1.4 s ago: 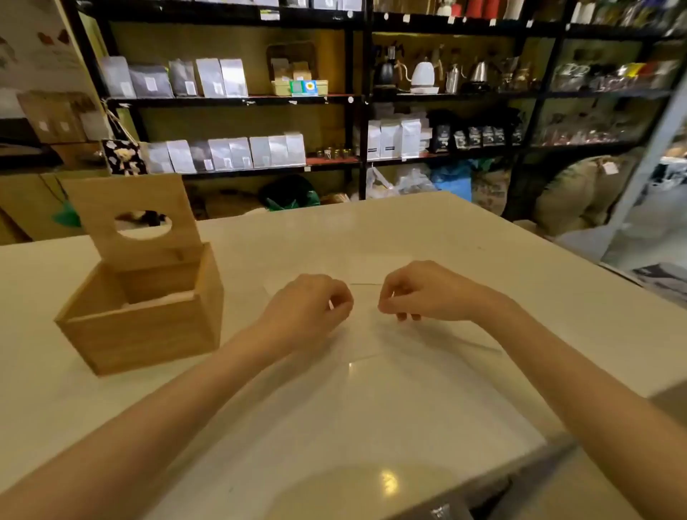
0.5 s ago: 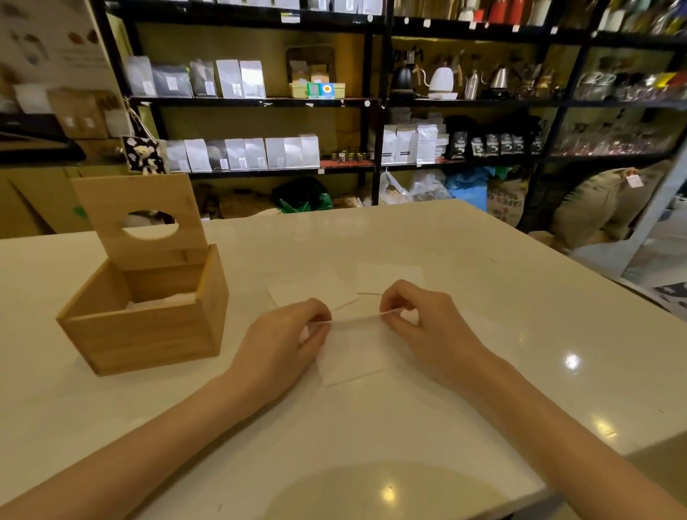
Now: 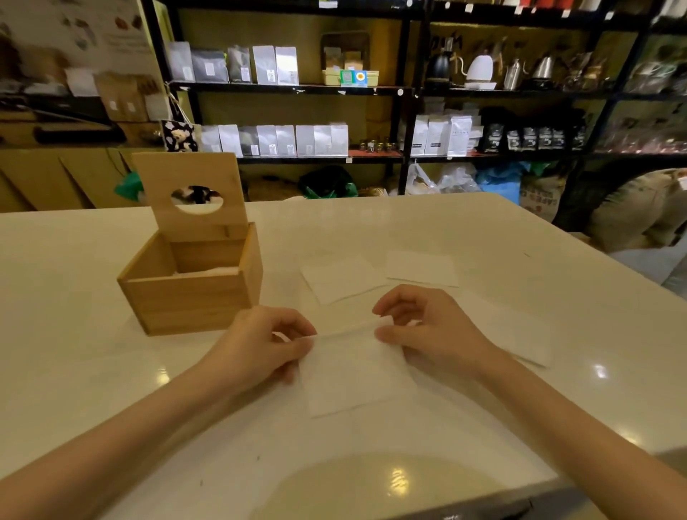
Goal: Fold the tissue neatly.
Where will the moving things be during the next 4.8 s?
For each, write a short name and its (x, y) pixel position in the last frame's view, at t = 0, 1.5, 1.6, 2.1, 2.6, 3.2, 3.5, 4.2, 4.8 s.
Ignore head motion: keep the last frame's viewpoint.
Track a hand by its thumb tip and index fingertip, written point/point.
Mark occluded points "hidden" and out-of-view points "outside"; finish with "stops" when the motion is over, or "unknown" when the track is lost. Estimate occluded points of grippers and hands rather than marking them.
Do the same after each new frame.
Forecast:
white folded tissue: (352, 370) (368, 383) (368, 383) (368, 383) hidden hidden hidden hidden hidden
white folded tissue: (510, 330) (503, 317) (490, 306) (386, 320) (350, 361) (346, 366) (346, 366) (346, 366) hidden
white folded tissue: (342, 278) (342, 278) (342, 278) (342, 278) (342, 278) (342, 278) (351, 278) (355, 279) (362, 351)
left hand: (311, 336)/(315, 338) (468, 302)/(469, 306) (461, 280)/(459, 294) (361, 284)/(372, 297) (322, 337)/(329, 342) (337, 278)/(343, 267) (344, 290)/(342, 267) (336, 273)/(346, 270) (320, 335)/(335, 341)
right hand: (378, 333)/(375, 318) (527, 298)/(517, 306) (520, 278)/(514, 288) (411, 282)/(398, 280) (368, 333)/(363, 329) (374, 277)/(362, 268) (374, 286)/(361, 270) (375, 267)/(370, 277) (382, 313)/(368, 311)

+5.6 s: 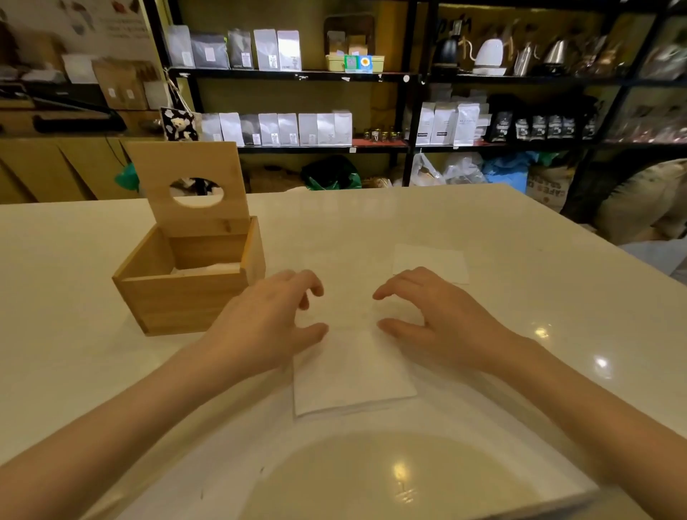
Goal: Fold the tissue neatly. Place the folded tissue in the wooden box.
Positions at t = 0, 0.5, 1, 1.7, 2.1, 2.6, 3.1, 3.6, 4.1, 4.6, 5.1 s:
white folded tissue: (432, 262) (428, 259) (434, 262) (384, 298) (353, 363) (352, 370) (353, 371) (295, 344) (180, 252) (207, 261) (215, 279)
left hand: (337, 321)/(333, 285) (409, 268)/(421, 246) (420, 273)/(419, 264) (347, 267)/(356, 276) (320, 335)/(327, 328) (324, 342)/(331, 303) (329, 345)/(336, 324) (260, 326)/(268, 299) (148, 222)/(148, 230) (179, 234)/(168, 236) (176, 247)/(172, 254)
right hand: (379, 316)/(369, 290) (449, 274)/(439, 254) (459, 264)/(450, 265) (408, 260)/(398, 260) (377, 324)/(373, 325) (381, 327)/(355, 294) (374, 342)/(369, 327) (326, 312)/(318, 289) (227, 223)/(235, 226) (235, 231)/(239, 234) (253, 238)/(251, 244)

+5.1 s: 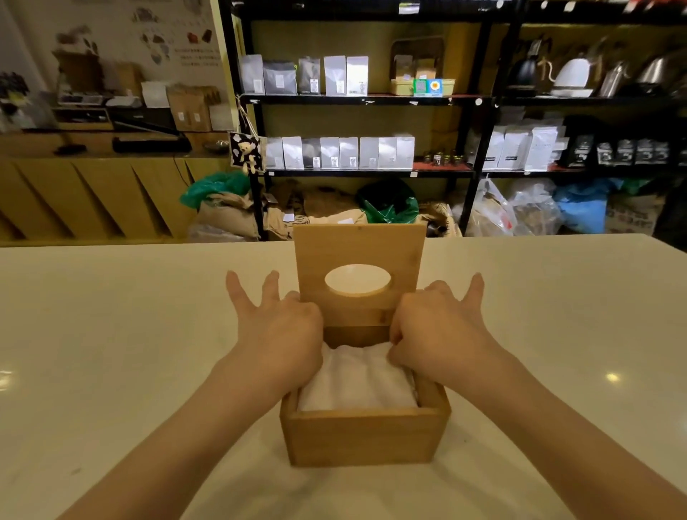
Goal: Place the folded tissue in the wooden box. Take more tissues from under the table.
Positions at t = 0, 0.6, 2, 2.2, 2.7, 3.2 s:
white folded tissue: (355, 381) (360, 382) (401, 423) (401, 423) hidden hidden
left hand: (308, 336)/(304, 344) (349, 355)/(339, 333) (403, 431)/(384, 357) outside/(478, 480) unknown
right hand: (404, 331)/(403, 338) (371, 354)/(381, 340) (450, 407)/(419, 351) outside/(485, 469) outside outside

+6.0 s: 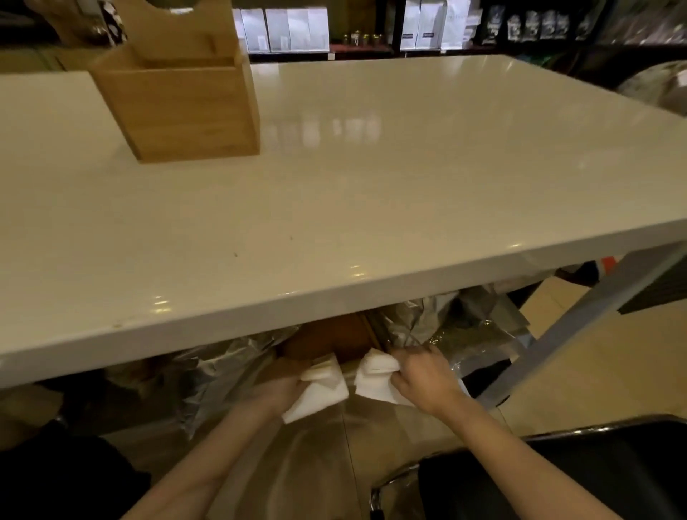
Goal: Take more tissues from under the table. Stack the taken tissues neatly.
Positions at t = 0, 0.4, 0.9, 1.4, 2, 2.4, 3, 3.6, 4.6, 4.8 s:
stack of white tissues: (317, 390) (304, 454) hidden outside outside (122, 134) (98, 144) stops
stack of white tissues: (381, 378) (440, 410) (486, 311) (333, 41) (331, 140) (333, 170) (328, 174) (328, 172) outside (161, 92)
left hand: (308, 374)/(303, 360) (310, 418)/(313, 400) (181, 343)/(197, 338) outside (153, 78)/(185, 88) (196, 171)/(217, 183) (210, 140)/(226, 125) (282, 151)/(291, 129) outside (69, 62)/(110, 61)
right hand: (394, 367)/(390, 359) (430, 392)/(427, 390) (449, 261)/(468, 281) outside/(309, 1) (286, 107)/(297, 116) (294, 140)/(306, 158) (280, 133)/(258, 97) (318, 169)/(303, 130) outside (212, 70)/(214, 85)

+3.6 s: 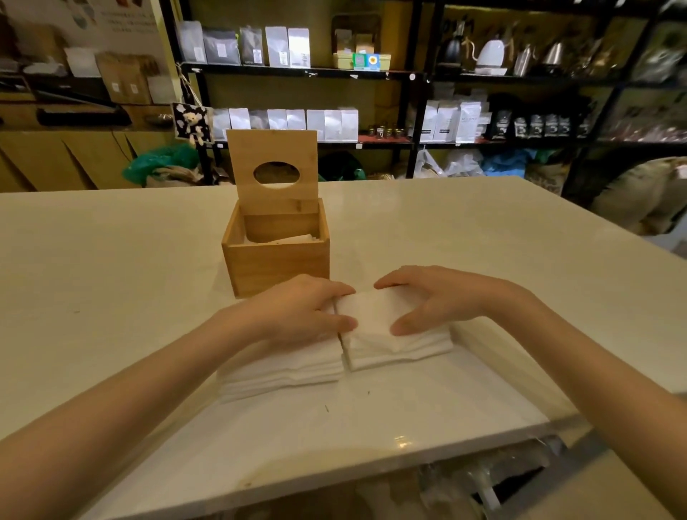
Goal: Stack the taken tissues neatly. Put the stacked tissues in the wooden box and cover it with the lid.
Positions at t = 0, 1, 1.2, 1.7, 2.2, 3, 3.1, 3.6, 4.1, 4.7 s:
stack of white tissues: (281, 359) (281, 359) (281, 359) (281, 359) (276, 382) (282, 386) (287, 379) (270, 218) (278, 197) (276, 217)
stack of white tissues: (393, 325) (339, 245) (293, 292) (283, 326) (285, 327) (291, 334) (294, 329) (285, 202) (286, 201) (285, 230)
left hand: (363, 317)/(364, 286) (295, 249)/(307, 230) (252, 293)/(264, 273) (244, 320)/(237, 311) (259, 334)/(249, 317) (263, 344)/(269, 318) (269, 341)/(270, 309) (243, 200)/(250, 207) (259, 184)/(252, 190) (266, 223)/(251, 222)
right hand: (388, 328)/(371, 285) (372, 234)/(358, 221) (327, 274)/(320, 272) (305, 318)/(321, 307) (309, 335)/(301, 303) (318, 333)/(304, 307) (322, 328)/(304, 297) (327, 196)/(309, 198) (305, 186)/(311, 197) (298, 220)/(307, 223)

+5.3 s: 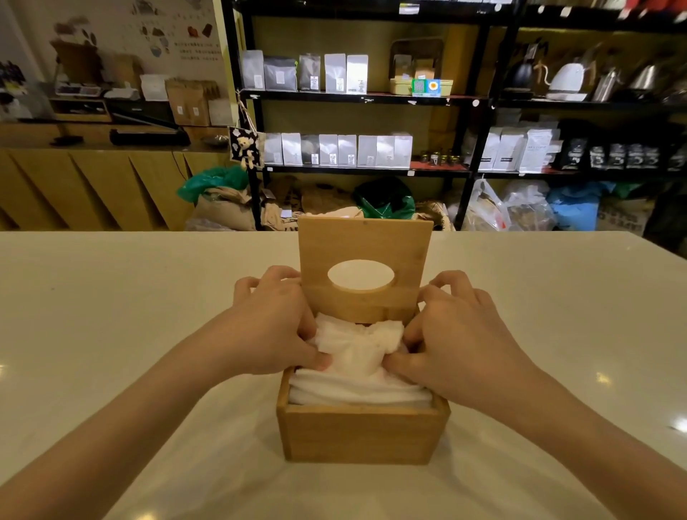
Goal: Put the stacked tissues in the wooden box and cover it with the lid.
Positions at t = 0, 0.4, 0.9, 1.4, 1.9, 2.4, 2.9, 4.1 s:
stack of white tissues: (357, 359) (359, 364) (361, 367) (359, 370) (362, 372) (365, 374) (364, 369) (364, 368)
left hand: (332, 353)/(307, 350) (331, 342)/(310, 343) (341, 378)/(335, 321) (324, 387)/(323, 331) (363, 358)/(361, 331) (359, 361)/(356, 345) (324, 363)/(322, 346) (360, 298)/(349, 192)
right hand: (380, 343)/(396, 346) (389, 333)/(413, 347) (385, 381)/(375, 324) (401, 394)/(399, 359) (363, 354)/(357, 328) (367, 360)/(355, 332) (387, 351)/(382, 336) (388, 280)/(393, 200)

